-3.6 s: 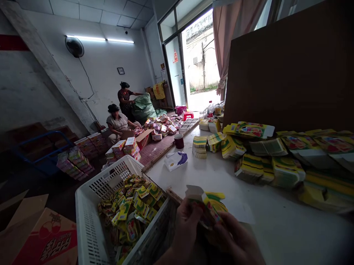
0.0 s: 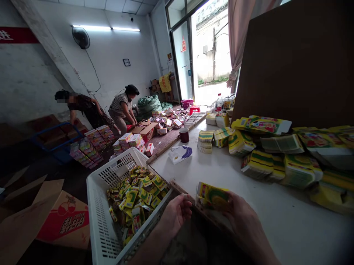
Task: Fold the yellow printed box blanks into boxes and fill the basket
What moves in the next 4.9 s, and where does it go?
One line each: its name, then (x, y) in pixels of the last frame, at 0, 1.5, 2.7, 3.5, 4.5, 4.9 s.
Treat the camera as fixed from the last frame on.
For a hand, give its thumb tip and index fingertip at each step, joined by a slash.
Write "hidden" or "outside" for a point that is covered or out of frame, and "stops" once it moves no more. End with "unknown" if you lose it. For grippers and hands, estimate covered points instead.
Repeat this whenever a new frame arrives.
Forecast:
yellow printed box blank: (215, 197) (207, 202) (225, 222) (215, 213) (231, 217) (159, 171)
left hand: (184, 195)/(189, 198) (198, 195)/(202, 187) (236, 242)/(230, 207) (228, 237)/(215, 206) (219, 234)/(219, 208) (155, 173)/(169, 173)
right hand: (230, 208)/(225, 194) (212, 213)/(210, 204) (225, 210)/(218, 193) (226, 223)/(216, 213) (228, 211)/(220, 197) (230, 205)/(225, 187)

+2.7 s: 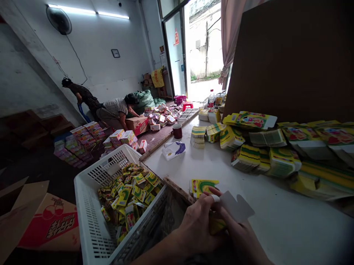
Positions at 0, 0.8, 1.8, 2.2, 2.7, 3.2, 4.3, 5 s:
yellow printed box blank: (218, 216) (210, 207) (213, 212) (147, 168) hidden hidden hidden hidden
yellow printed box blank: (205, 187) (205, 187) (205, 187) (208, 188) (202, 190) (199, 200) (218, 214) (212, 212)
left hand: (226, 232)/(221, 200) (219, 228)/(207, 199) (211, 225)/(211, 201) (147, 170)/(162, 169) (191, 187)/(193, 179) (186, 189)/(198, 187) (220, 227)/(213, 200) (213, 218)/(206, 196)
right hand: (217, 202)/(210, 186) (217, 215)/(208, 205) (219, 203)/(211, 190) (221, 197)/(216, 180) (210, 204)/(213, 188) (199, 214)/(201, 194) (219, 204)/(210, 187) (215, 216)/(205, 192)

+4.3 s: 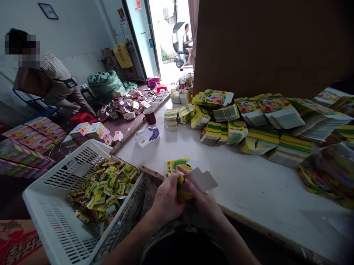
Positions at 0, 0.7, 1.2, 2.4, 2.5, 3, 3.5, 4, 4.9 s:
yellow printed box blank: (187, 187) (182, 187) (180, 187) (148, 173) (142, 175) hidden hidden hidden hidden
yellow printed box blank: (178, 166) (178, 166) (178, 166) (178, 166) (178, 166) (179, 165) (181, 166) (183, 165) (154, 188)
left hand: (190, 197)/(184, 176) (184, 191)/(177, 174) (186, 197)/(178, 172) (153, 178)/(149, 170) (149, 175)/(142, 167) (163, 177)/(159, 168) (175, 184)/(173, 177) (184, 193)/(183, 187) (152, 183)/(170, 170)
right hand: (187, 179)/(180, 166) (186, 188)/(175, 171) (185, 196)/(172, 178) (181, 175)/(180, 160) (182, 173)/(178, 164) (185, 171)/(184, 165) (188, 171)/(187, 163) (193, 172)/(189, 167) (172, 196)/(180, 184)

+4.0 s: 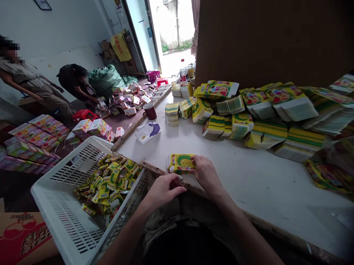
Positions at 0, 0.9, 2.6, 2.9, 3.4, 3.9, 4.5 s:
yellow printed box blank: (183, 162) (156, 186) (165, 180) (166, 189) (175, 182) (182, 182) (182, 181)
left hand: (185, 189)/(184, 183) (152, 181)/(171, 167) unknown
right hand: (195, 168)/(191, 163) (173, 194)/(180, 181) (173, 192)/(180, 172) (169, 198)/(173, 184) (183, 184)/(182, 186) (188, 185)/(178, 182) (197, 174)/(187, 163)

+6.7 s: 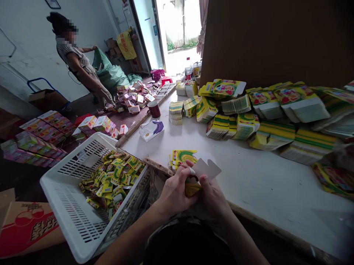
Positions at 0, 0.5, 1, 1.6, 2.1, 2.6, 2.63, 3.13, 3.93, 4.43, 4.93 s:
yellow printed box blank: (193, 183) (186, 174) (179, 169) hidden hidden hidden hidden hidden hidden hidden hidden
yellow printed box blank: (185, 157) (185, 157) (185, 157) (184, 156) (162, 164) (169, 164) (171, 168) (176, 176) (175, 175) (176, 177) (118, 159)
left hand: (198, 192)/(194, 173) (186, 185)/(183, 167) (179, 181)/(175, 163) (133, 170)/(118, 162) (152, 165)/(163, 156) unknown
right hand: (200, 174)/(188, 161) (191, 178)/(187, 160) (182, 177)/(178, 159) (196, 164)/(192, 155) (175, 173)/(178, 159) (174, 172)/(172, 167) (175, 171)/(174, 169) (179, 182)/(172, 172) (181, 177)/(175, 162) (182, 180)/(177, 178) (195, 165)/(189, 157)

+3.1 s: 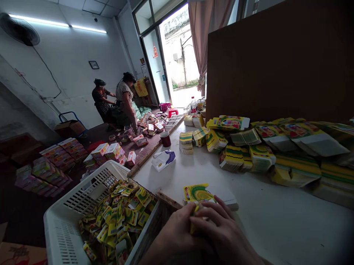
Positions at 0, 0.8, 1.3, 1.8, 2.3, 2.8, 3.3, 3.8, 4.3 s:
yellow printed box blank: (197, 219) (195, 218) (196, 220) (132, 193) hidden hidden hidden hidden hidden
yellow printed box blank: (199, 193) (199, 193) (199, 193) (199, 193) (199, 198) (190, 204) (186, 206) (189, 223) (207, 230)
left hand: (210, 246)/(201, 204) (203, 227)/(194, 201) (202, 237)/(193, 205) (147, 207)/(136, 195) (178, 219)/(176, 205) (191, 227)/(191, 201) unknown
right hand: (202, 228)/(193, 214) (203, 221)/(193, 200) (204, 224)/(197, 222) (215, 204)/(206, 194) (215, 206)/(203, 197) (201, 221)/(200, 196) (190, 222)/(190, 210) (207, 226)/(198, 221) (217, 213)/(207, 194)

